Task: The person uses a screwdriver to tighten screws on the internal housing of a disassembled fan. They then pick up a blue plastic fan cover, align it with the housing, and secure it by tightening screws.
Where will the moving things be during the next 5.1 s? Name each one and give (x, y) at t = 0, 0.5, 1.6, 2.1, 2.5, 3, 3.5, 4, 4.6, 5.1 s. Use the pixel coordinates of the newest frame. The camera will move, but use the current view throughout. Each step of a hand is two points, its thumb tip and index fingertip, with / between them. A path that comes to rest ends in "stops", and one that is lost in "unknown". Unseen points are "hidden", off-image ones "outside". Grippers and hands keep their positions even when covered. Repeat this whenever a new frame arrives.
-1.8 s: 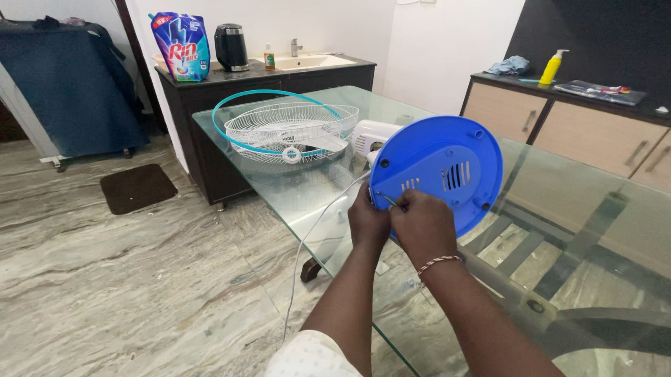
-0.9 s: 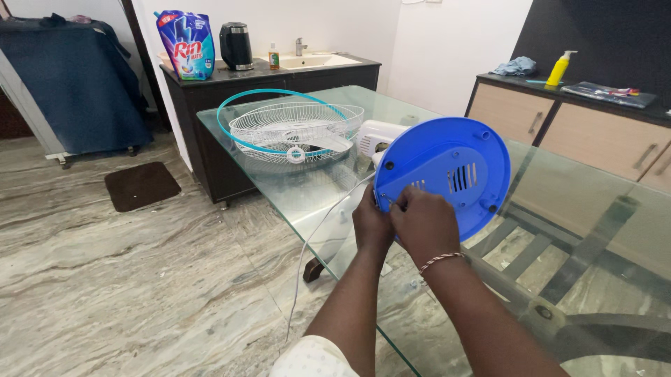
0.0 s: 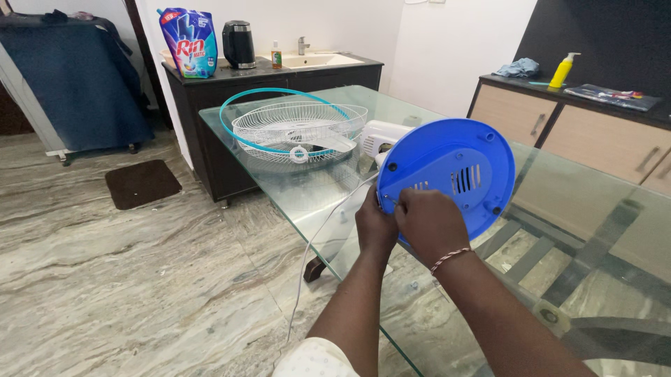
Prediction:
small green-handled screwdriver: (397, 203) (405, 212) (399, 204) (399, 205) (400, 207) (399, 206) (398, 205) (398, 204) (398, 206) (409, 215)
left hand: (402, 199)/(384, 181) (400, 208)/(383, 181) (403, 201)/(385, 179) (405, 200)/(385, 178) (405, 203)/(389, 187) (395, 198)/(388, 184) (397, 199)/(389, 185) (398, 200)/(389, 183) (398, 200)/(390, 187) (402, 204)/(392, 193)

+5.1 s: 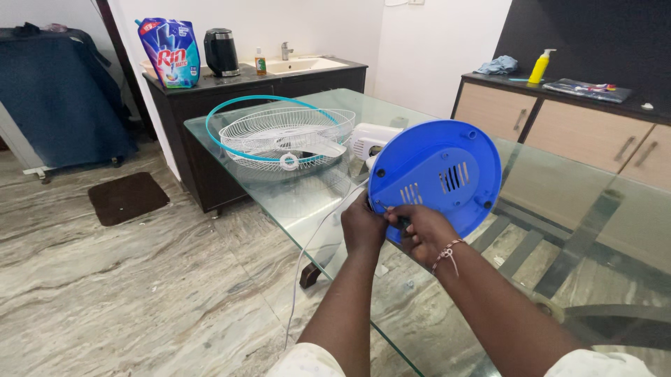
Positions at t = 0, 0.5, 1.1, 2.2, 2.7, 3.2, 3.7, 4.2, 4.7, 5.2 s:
right hand: (392, 209)/(392, 211) (395, 213)/(401, 223) (390, 212)/(395, 223) (390, 210)/(401, 220) (398, 210)/(397, 216) (395, 222)/(396, 210) (397, 230)/(394, 209) (391, 216)/(392, 215) (396, 213)/(400, 215) (391, 219)/(402, 226)

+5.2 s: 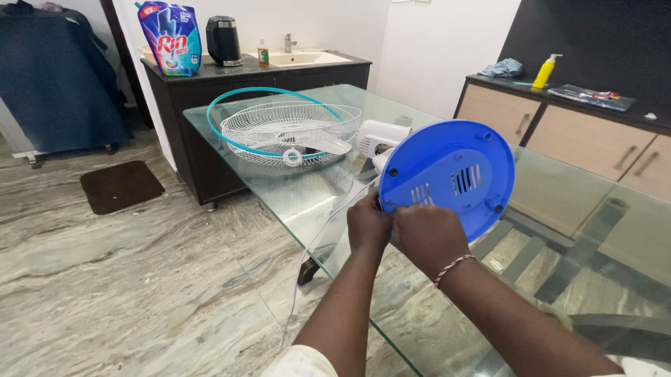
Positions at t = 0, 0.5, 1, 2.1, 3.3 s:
small green-handled screwdriver: (396, 208) (408, 216) (397, 207) (396, 207) (454, 234)
left hand: (398, 206)/(388, 189) (402, 211)/(389, 194) (397, 205)/(388, 189) (397, 204)/(387, 189) (395, 222)/(389, 213)
right hand: (397, 220)/(408, 227) (403, 208)/(402, 212) (398, 216)/(404, 216) (395, 208)/(401, 214) (454, 239)/(454, 240)

